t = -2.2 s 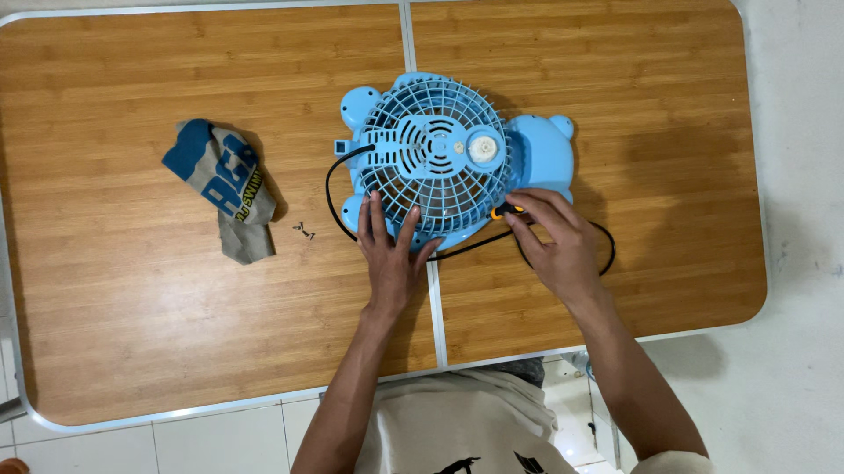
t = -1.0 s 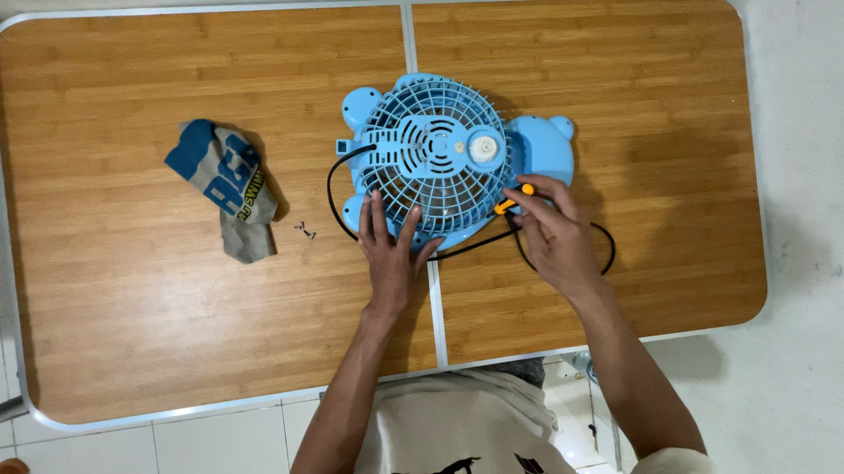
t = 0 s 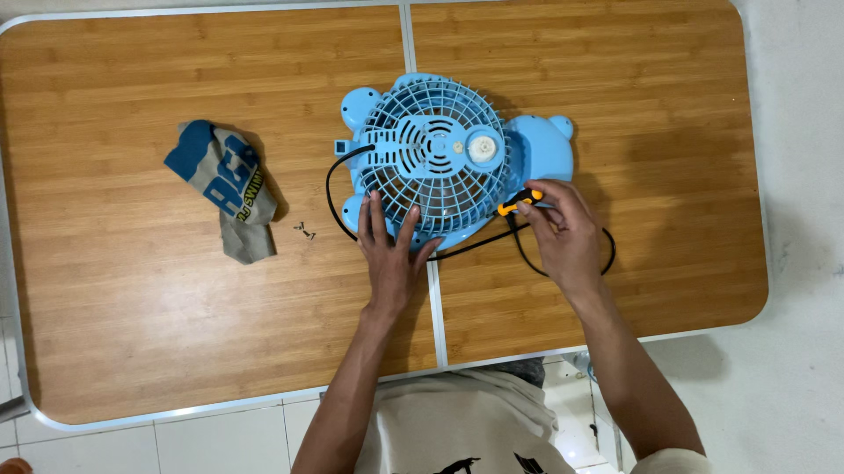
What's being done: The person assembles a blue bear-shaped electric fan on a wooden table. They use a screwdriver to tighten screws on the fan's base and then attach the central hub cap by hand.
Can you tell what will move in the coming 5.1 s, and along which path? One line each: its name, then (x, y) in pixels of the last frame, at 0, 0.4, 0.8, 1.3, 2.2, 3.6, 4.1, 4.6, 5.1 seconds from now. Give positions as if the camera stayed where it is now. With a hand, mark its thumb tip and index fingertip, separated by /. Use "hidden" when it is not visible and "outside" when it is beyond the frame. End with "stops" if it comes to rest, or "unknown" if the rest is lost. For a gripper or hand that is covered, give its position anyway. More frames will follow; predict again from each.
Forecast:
left hand: (439, 243)/(418, 210) (440, 242)/(417, 211) (439, 241)/(418, 209) (436, 240)/(415, 207) (432, 239)/(409, 205) (431, 239)/(410, 205) (431, 239)/(410, 204) (459, 259)/(429, 209) (461, 255)/(447, 207)
right hand: (521, 207)/(526, 184) (517, 208)/(523, 186) (508, 216)/(510, 194) (520, 214)/(521, 191) (510, 216)/(511, 197) (510, 216)/(510, 197) (533, 216)/(539, 193) (557, 215)/(565, 190) (560, 206)/(565, 179)

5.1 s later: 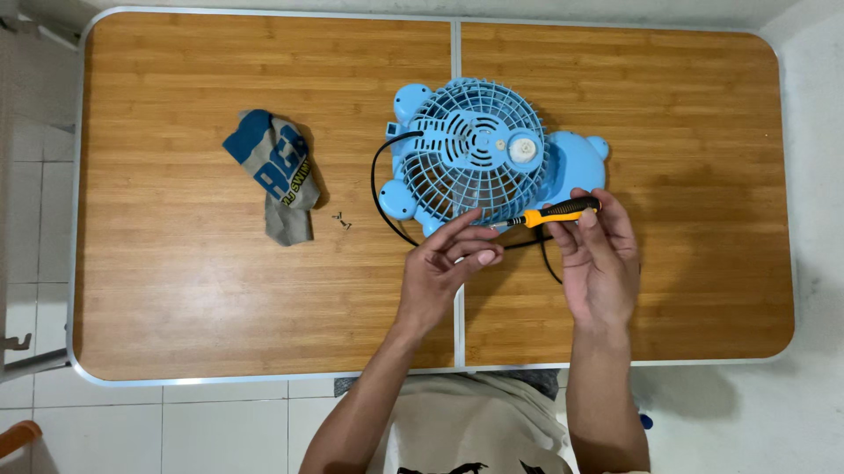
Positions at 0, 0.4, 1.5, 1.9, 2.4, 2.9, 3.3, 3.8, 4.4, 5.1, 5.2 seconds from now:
orange and black screwdriver: (553, 213) (535, 213) (536, 236) (547, 235) (549, 197) (580, 205) (615, 225) (612, 244) (606, 211) (591, 214) (587, 216)
small metal screwdriver bit: (497, 226) (500, 229) (510, 275) (532, 272) hidden hidden hidden (596, 275) hidden hidden hidden
left hand: (488, 256)/(479, 209) (485, 249)/(486, 209) (378, 243)/(379, 235) (421, 257)/(421, 241) (415, 223)/(401, 197) (409, 221)/(397, 201) (499, 244)/(503, 231) (511, 244)/(529, 227) (493, 241)/(517, 227) stops
right hand: (589, 217)/(596, 193) (571, 216)/(567, 195) (563, 209)/(551, 197) (542, 203)/(550, 189) (529, 183)/(547, 164) (578, 177)/(586, 154) (600, 207)/(602, 202) (602, 230)/(612, 207) (596, 217)/(611, 194) (583, 221)/(592, 202) (583, 227)/(584, 202)

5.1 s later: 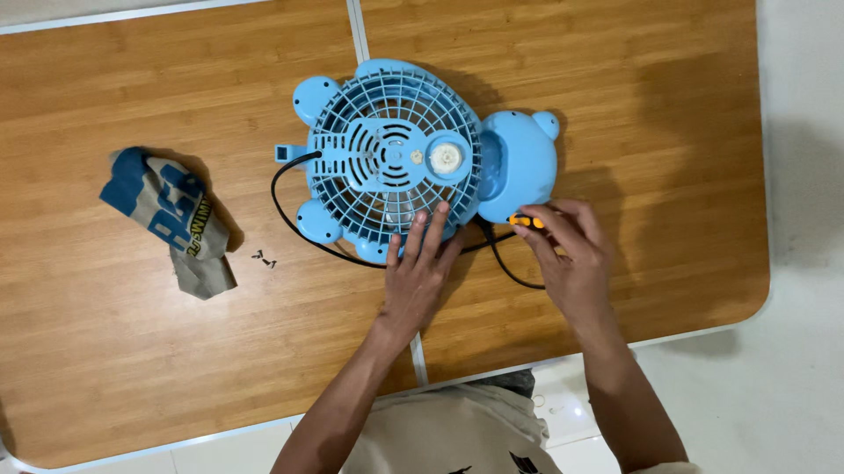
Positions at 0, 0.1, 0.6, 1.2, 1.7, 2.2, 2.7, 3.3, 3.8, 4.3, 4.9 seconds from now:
right hand: (519, 228)/(523, 208) (520, 235)/(516, 209) (508, 234)/(515, 218) (496, 228)/(499, 214) (509, 227)/(507, 215) (521, 222)/(512, 203) (507, 230)/(508, 211) (520, 224)/(537, 187) (509, 220)/(506, 207) (494, 232)/(511, 213) (510, 219)/(527, 198)

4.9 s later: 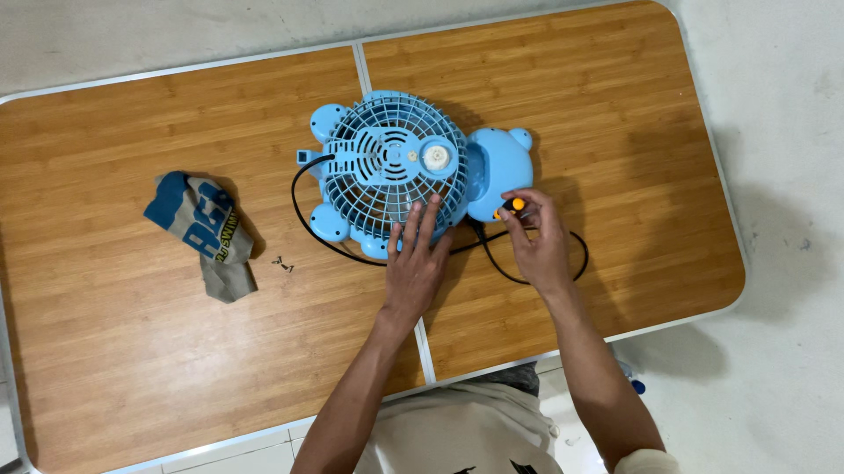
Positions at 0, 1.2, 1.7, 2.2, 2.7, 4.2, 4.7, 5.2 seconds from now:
orange and black screwdriver: (509, 208) (514, 209) (514, 214) (506, 221) (501, 217) (497, 215) (501, 217) (546, 212)
left hand: (442, 243)/(446, 240) (443, 234)/(432, 214) (460, 217)/(437, 162) (447, 215)/(427, 164) stops
right hand: (500, 213)/(513, 193) (500, 214)/(512, 198) (504, 221)/(512, 202) (491, 227)/(503, 210) (493, 225)/(503, 204) (496, 220)/(491, 199) (484, 221)/(495, 201) (547, 216)/(556, 194)

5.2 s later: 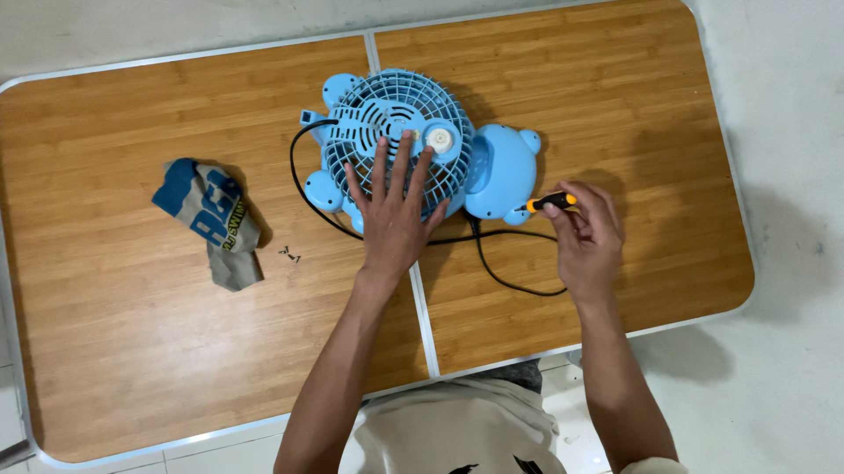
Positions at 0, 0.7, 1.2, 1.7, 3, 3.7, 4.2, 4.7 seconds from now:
orange and black screwdriver: (549, 201) (546, 210) (539, 210) (540, 204) (541, 225) (519, 242) (492, 247) (494, 243)
small metal screwdriver bit: (516, 211) hidden hidden hidden hidden (482, 217) (451, 247) (456, 259)
left hand: (449, 203)/(430, 149) (448, 207)/(430, 152) (447, 206)/(432, 153) (448, 207)/(431, 154) (446, 206)/(429, 154) (461, 236)/(456, 207) (444, 256)/(447, 243) (448, 269)/(450, 253)
right hand: (550, 206)/(559, 183) (538, 214)/(548, 195) (526, 214)/(529, 197) (544, 208)/(540, 185) (520, 223)/(523, 208) (493, 217)/(491, 211) (497, 231)/(505, 219) (511, 228)/(530, 234)

